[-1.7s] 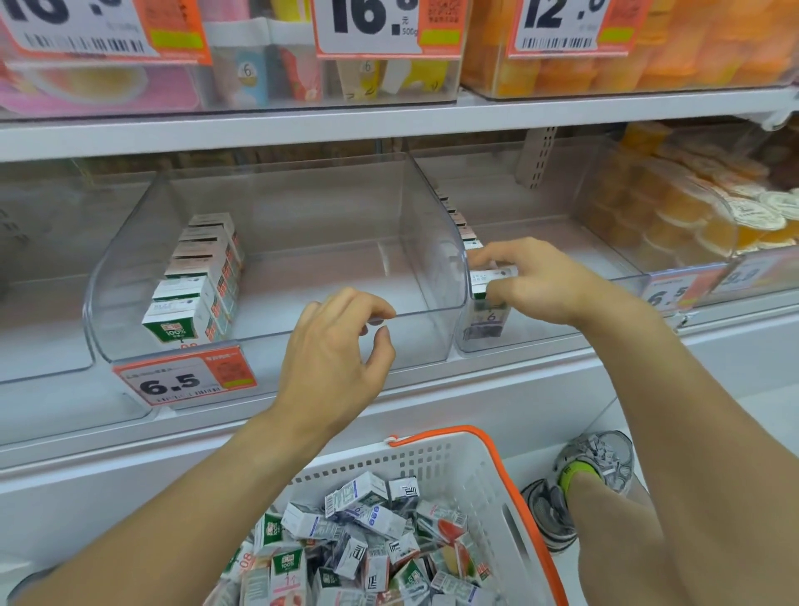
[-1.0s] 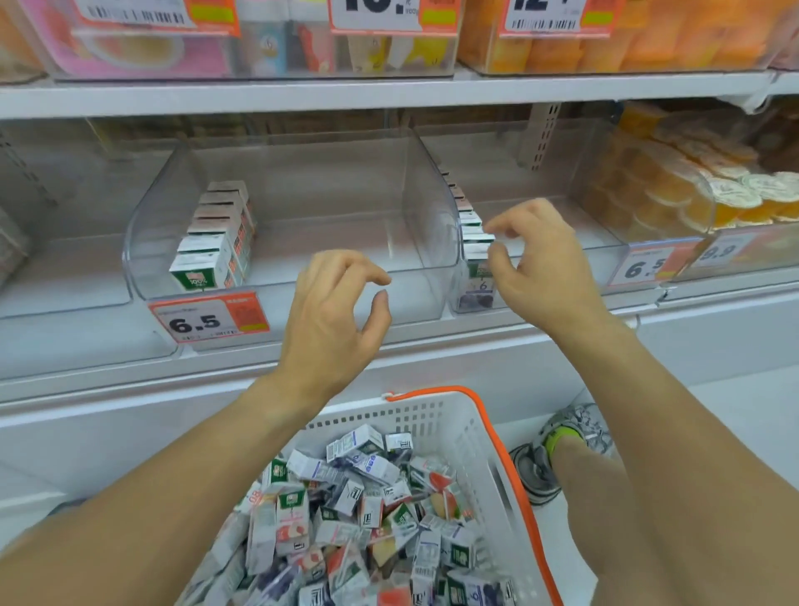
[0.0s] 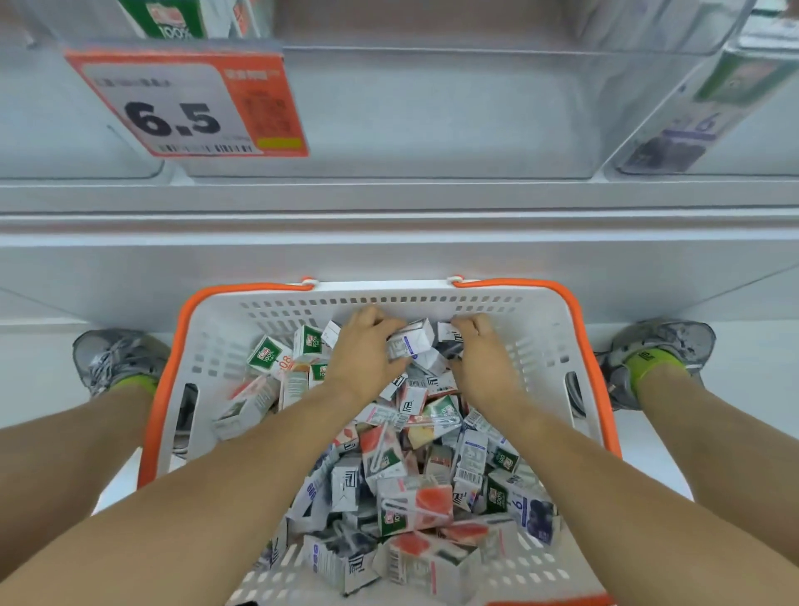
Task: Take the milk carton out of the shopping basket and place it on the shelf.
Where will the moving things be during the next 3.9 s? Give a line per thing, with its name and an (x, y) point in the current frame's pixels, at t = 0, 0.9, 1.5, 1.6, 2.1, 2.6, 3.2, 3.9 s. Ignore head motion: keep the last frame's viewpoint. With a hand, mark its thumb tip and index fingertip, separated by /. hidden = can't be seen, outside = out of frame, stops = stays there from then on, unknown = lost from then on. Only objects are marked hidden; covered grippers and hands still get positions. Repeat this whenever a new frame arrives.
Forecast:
grape juice carton: (411, 340) (396, 334) (403, 236) (421, 228) (413, 212) (467, 189) (651, 169) outside
grape juice carton: (449, 336) (520, 335) (549, 212) (574, 187) (485, 207) (514, 234) (643, 235) outside
left hand: (407, 360)/(401, 323) (420, 311)/(406, 312) (424, 234)/(431, 241) (437, 218)/(446, 236) (511, 250)/(494, 219) (524, 314)/(495, 194) (610, 287)/(601, 138) (612, 72)/(626, 52)
right hand: (463, 362)/(452, 321) (525, 323)/(554, 316) (533, 256)/(520, 224) (512, 244)/(560, 180) (494, 278)/(499, 168) (575, 234)/(541, 191) (675, 279)/(654, 104) outside

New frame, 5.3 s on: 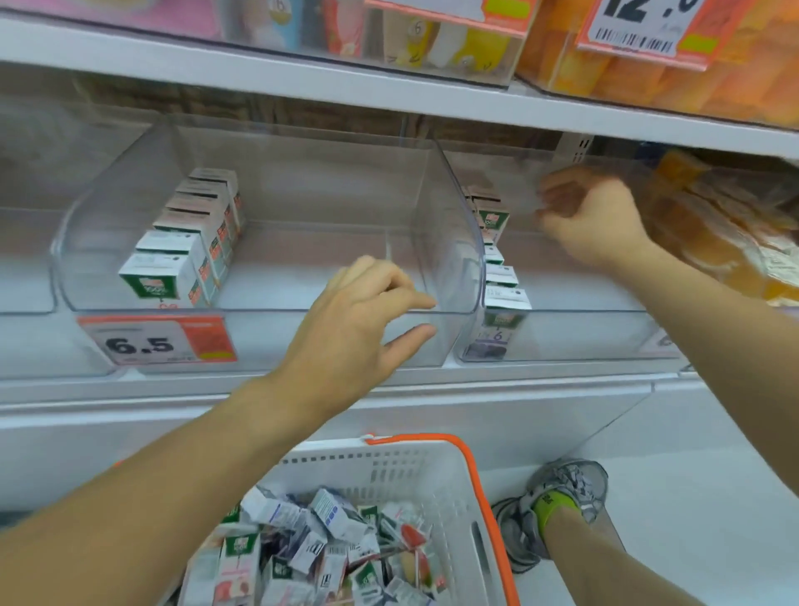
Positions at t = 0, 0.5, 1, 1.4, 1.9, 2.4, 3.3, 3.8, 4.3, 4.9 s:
grape juice carton: (307, 544) (307, 544) (307, 544) (306, 544) (315, 536) (238, 425) (279, 418) (303, 422) (294, 423) (329, 395)
grape juice carton: (338, 516) (338, 516) (338, 516) (333, 526) (350, 528) (341, 423) (378, 431) (335, 440) (327, 445) (358, 438)
left hand: (428, 318)/(423, 301) (303, 478)/(301, 492) (296, 537)/(287, 528) (317, 532)/(292, 562) (320, 561)/(308, 559) (260, 493)/(261, 448) (310, 413)/(305, 402) (343, 480)/(342, 450) (338, 480)/(343, 414) (352, 489)/(355, 367)
right hand: (540, 215)/(542, 191) (375, 460)/(383, 473) (336, 521)/(349, 509) (333, 549)/(356, 528) (344, 549)/(341, 540) (347, 419)/(327, 430) (422, 454)/(377, 421) (376, 438)/(329, 410) (349, 428)/(333, 387) (369, 476)/(347, 346)

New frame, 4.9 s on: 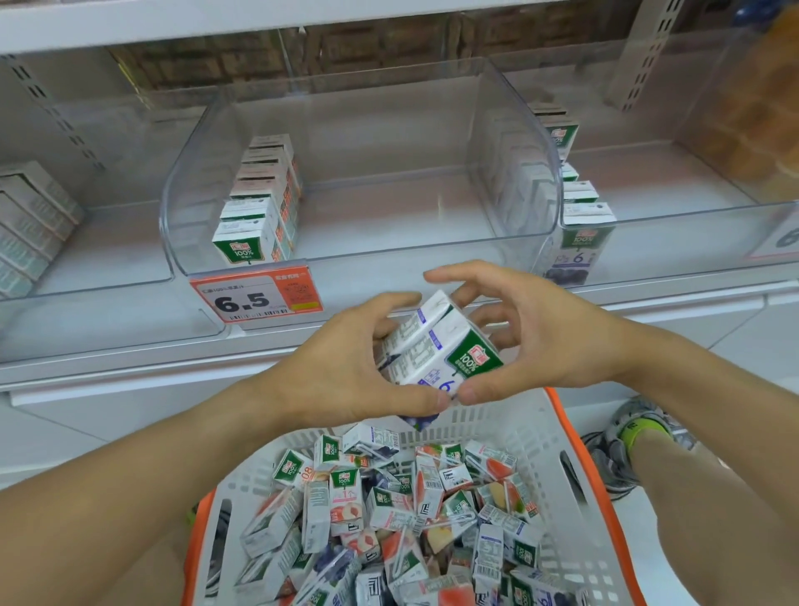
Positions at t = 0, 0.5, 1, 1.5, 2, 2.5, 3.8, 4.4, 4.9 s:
grape juice carton: (415, 327) (611, 218) (619, 136) (571, 139) stops
grape juice carton: (447, 365) (620, 274) (633, 151) (580, 161) stops
peach juice carton: hidden hidden (427, 482) (427, 482) (427, 482) hidden (430, 471) (423, 441) (441, 357)
grape juice carton: hidden hidden hidden hidden hidden hidden (484, 458) (511, 437) (554, 355)
left hand: (450, 408)/(435, 301) (501, 253)/(490, 211) (476, 250)/(493, 240) (474, 245)/(492, 239) (462, 247)/(469, 234) (424, 488)/(424, 486) (437, 515)/(441, 472) (449, 484)/(446, 435) (493, 365)/(476, 349)
right hand: (464, 398)/(425, 281) (618, 309)/(644, 213) (639, 170)/(613, 112) (576, 189)/(558, 133) (670, 148)/(663, 132) (478, 525)/(486, 519) (490, 499)/(476, 435) (487, 451)/(482, 421) (578, 339)/(541, 330)

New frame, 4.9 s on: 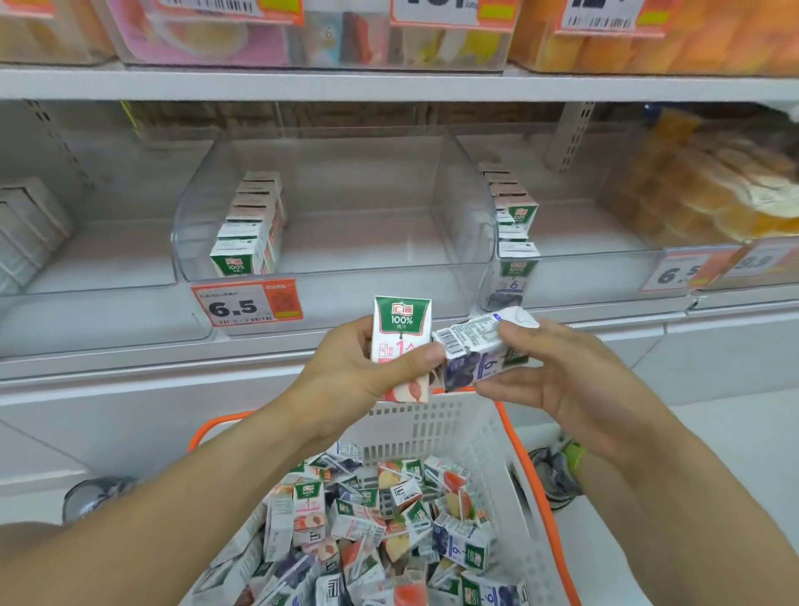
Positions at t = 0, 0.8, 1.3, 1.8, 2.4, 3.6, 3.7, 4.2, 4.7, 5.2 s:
peach juice carton: (401, 349) (415, 278) (408, 280) (252, 276) (40, 207) (72, 211) stops
grape juice carton: (484, 347) (526, 222) stops
grape juice carton: hidden hidden hidden hidden hidden hidden hidden (296, 574) (290, 572) (270, 553)
grape juice carton: hidden hidden hidden hidden hidden hidden hidden (326, 597) (332, 588) (358, 526)
left hand: (438, 353)/(428, 345) (427, 275)/(428, 264) (417, 280)/(403, 260) (246, 275)/(232, 222) outside outside (58, 333)/(52, 333) (300, 578)/(285, 568) (281, 574)/(273, 530) (277, 565)/(270, 509)
right hand: (499, 333)/(477, 331) (523, 233)/(523, 206) (550, 201)/(541, 194) (266, 259)/(267, 221) (33, 196)/(46, 170) (34, 304)/outside (126, 367)/(106, 361) (318, 561)/(326, 539) outside/(316, 555) (361, 550)/(357, 503)

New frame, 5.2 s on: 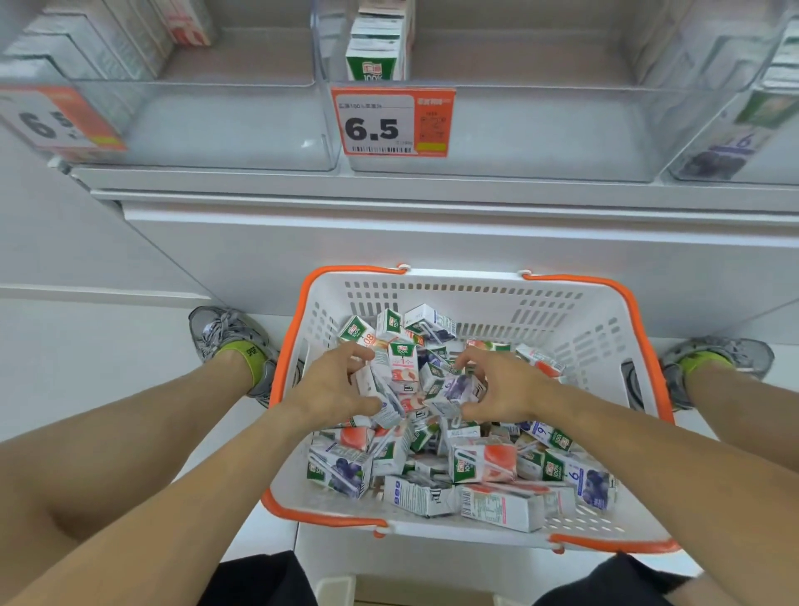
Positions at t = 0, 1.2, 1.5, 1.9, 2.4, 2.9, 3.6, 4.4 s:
grape juice carton: (376, 394) (373, 339) (368, 319) (363, 275) (421, 192) (651, 96) outside outside
grape juice carton: (458, 390) (421, 319) (417, 315) (415, 290) (450, 263) (657, 172) outside (789, 135)
left hand: (383, 404)/(376, 358) (374, 303)/(390, 316) (374, 279)/(393, 298) (415, 272)/(404, 294) (437, 287)/(438, 198) (687, 147)/(680, 71) (662, 108)/(689, 69) (660, 109)/(684, 84)
right hand: (459, 411)/(455, 371) (413, 365)/(431, 317) (422, 343)/(419, 290) (404, 331)/(414, 269) (474, 283)/(462, 185) (645, 209)/(694, 55) outside outside

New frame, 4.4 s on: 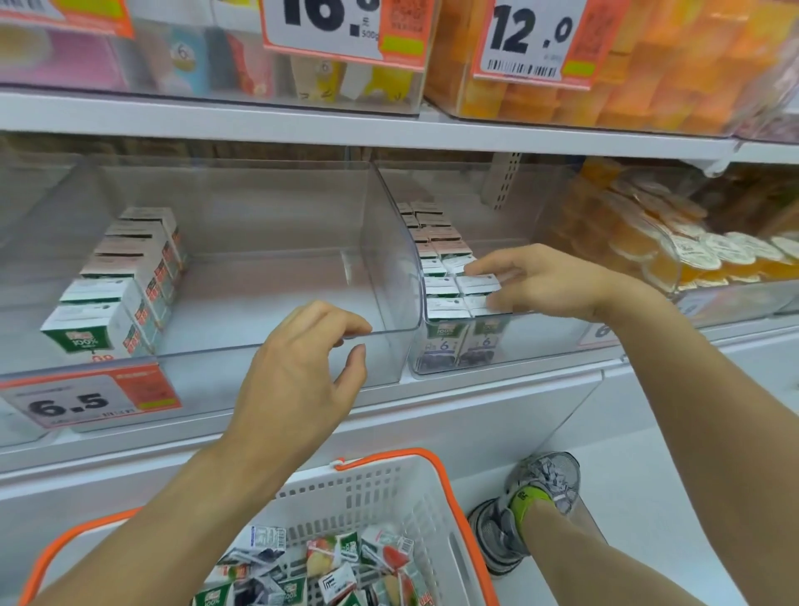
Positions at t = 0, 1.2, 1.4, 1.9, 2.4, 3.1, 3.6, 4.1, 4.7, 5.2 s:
peach juice carton: hidden outside outside outside outside (77, 551) outside outside outside outside
orange juice carton: (337, 584) (337, 584) (337, 584) (332, 594) (322, 577) (184, 500) (184, 498) (172, 475) (42, 306) (27, 337)
left hand: (359, 349)/(369, 330) outside/(278, 604) outside/(272, 588) outside/(261, 589) (233, 595)/outside (102, 436)/(113, 486) (120, 501)/(139, 483) (46, 472)/(78, 472) outside outside
right hand: (486, 298)/(466, 275) (377, 597)/(370, 574) outside/(346, 560) outside/(336, 565) (305, 592)/(329, 561) (233, 502)/(266, 490) (233, 466)/(212, 484) (216, 514)/(214, 451) (60, 355)/(70, 297) (20, 315)/(61, 320)

